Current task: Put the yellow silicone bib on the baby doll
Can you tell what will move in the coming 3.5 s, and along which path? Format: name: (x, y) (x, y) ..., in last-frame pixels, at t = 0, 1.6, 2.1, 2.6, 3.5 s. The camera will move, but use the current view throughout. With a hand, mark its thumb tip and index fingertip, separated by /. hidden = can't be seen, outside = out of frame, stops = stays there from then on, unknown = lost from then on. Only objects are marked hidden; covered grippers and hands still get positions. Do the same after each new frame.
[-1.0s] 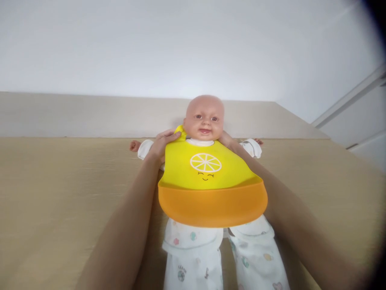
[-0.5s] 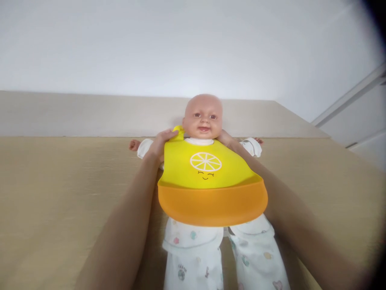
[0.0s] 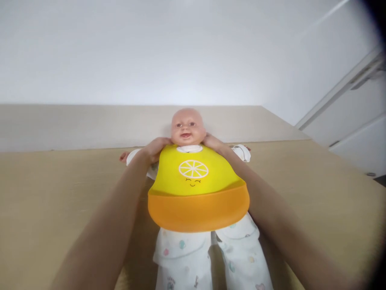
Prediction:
yellow silicone bib: (195, 185) (189, 170) stops
left hand: (177, 146)/(181, 143) outside/(156, 273) unknown
right hand: (195, 138)/(191, 137) (242, 200)/(231, 194) (253, 208)/(240, 200) outside outside

